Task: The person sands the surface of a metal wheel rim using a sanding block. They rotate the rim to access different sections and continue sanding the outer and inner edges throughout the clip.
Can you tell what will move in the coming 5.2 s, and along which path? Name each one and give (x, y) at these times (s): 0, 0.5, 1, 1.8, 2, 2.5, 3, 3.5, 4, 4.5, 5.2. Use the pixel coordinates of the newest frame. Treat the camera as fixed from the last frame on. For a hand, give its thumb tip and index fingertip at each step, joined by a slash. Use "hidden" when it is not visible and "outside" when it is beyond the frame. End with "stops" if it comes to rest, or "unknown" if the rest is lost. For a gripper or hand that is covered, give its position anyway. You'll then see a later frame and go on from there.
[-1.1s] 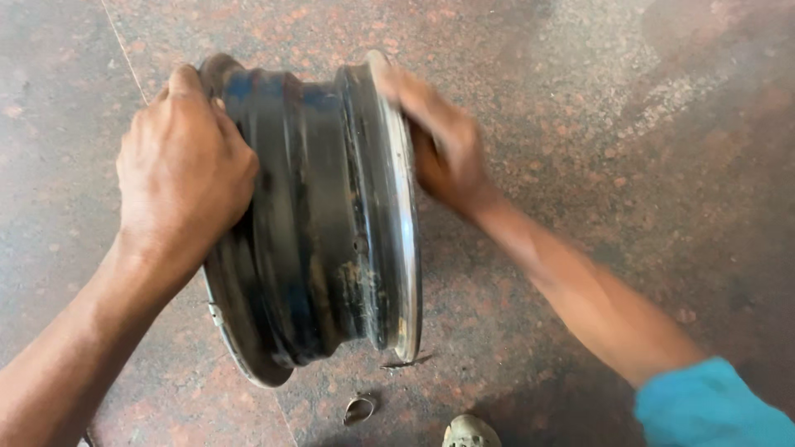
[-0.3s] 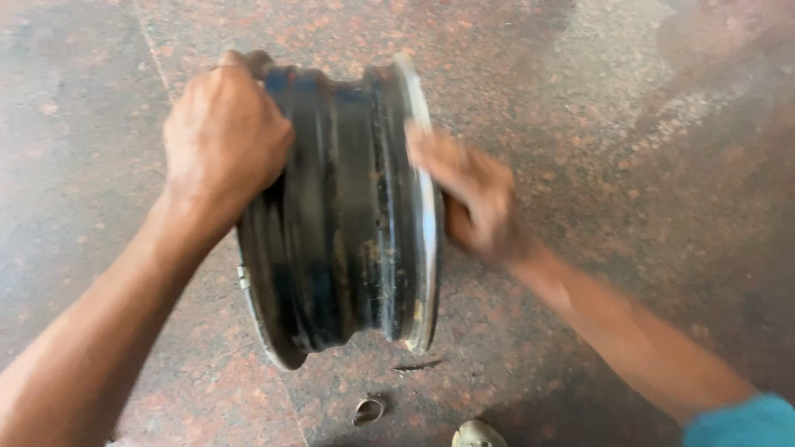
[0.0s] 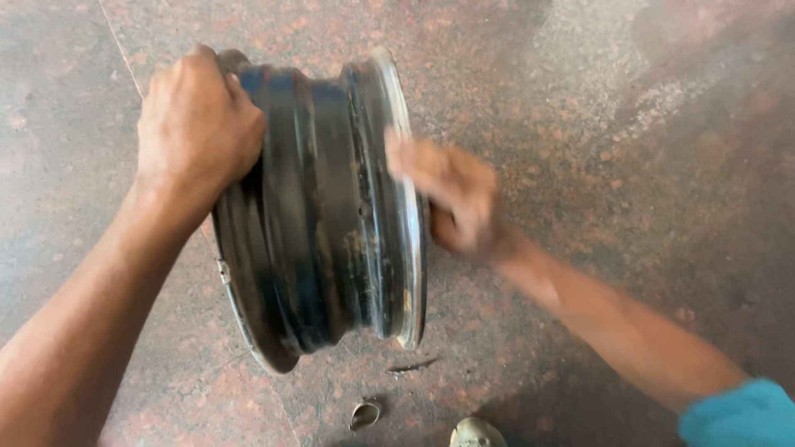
small dark sanding block: (434, 205) (431, 149) (435, 190) (438, 223) (436, 204) (434, 161) (436, 221) (434, 183) (430, 152) (435, 227) (430, 142)
left hand: (230, 67)/(233, 57) (233, 74)/(246, 67) (234, 78)/(234, 72) (228, 67)/(222, 71) (231, 72)/(226, 76) (240, 65)/(225, 73) (247, 65)/(230, 77) (229, 71)/(226, 77) (237, 81)/(236, 76) (232, 75)/(234, 78) (224, 93)/(220, 67)
right hand: (417, 153)/(395, 144) (430, 136)/(400, 125) (446, 175)/(397, 156) (419, 183)/(403, 181) (417, 171)/(401, 167) (432, 135)/(397, 129) (415, 175)/(394, 179) (413, 150)/(387, 145) (429, 132)/(394, 121) (412, 185)/(386, 183) (392, 131)/(379, 127)

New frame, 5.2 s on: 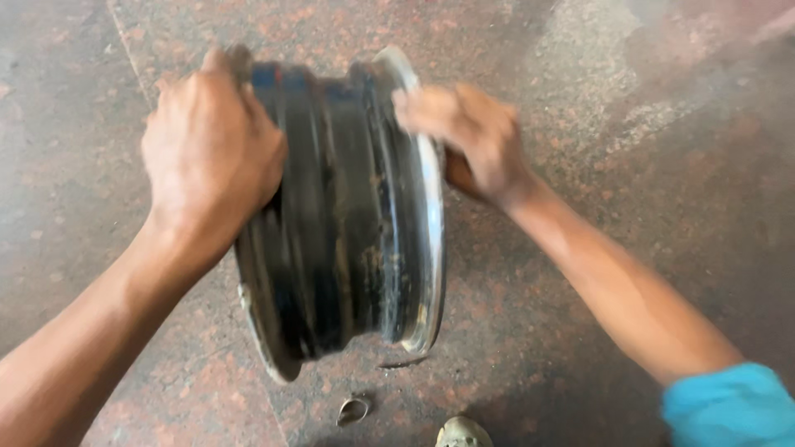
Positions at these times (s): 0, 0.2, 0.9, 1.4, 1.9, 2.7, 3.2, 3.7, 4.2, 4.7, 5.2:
black metal wheel rim: (340, 211) (332, 218) (335, 207) (332, 201) (324, 205) (324, 207) (329, 215) (332, 217) (335, 225) (337, 216) (340, 234)
small dark sanding block: (450, 153) (442, 192) (442, 137) (441, 161) (425, 112) (430, 113) (438, 206) (438, 154) (443, 156) (451, 238) (473, 121)
left hand: (242, 101)/(236, 73) (240, 113)/(223, 93) (242, 139)/(216, 93) (233, 148)/(209, 100) (236, 167)/(205, 108) (229, 175)/(200, 115) (232, 152)/(213, 105) (240, 137)/(232, 117) (250, 114)/(251, 96) (253, 99)/(254, 87) (273, 113)/(242, 76)
right hand: (411, 141)/(400, 137) (420, 163)/(400, 154) (411, 117)/(395, 112) (427, 121)/(400, 112) (424, 103)/(396, 92) (429, 103)/(397, 85) (418, 167)/(400, 162) (426, 131)/(402, 121) (436, 145)/(407, 139) (423, 194)/(404, 200) (482, 93)/(467, 42)

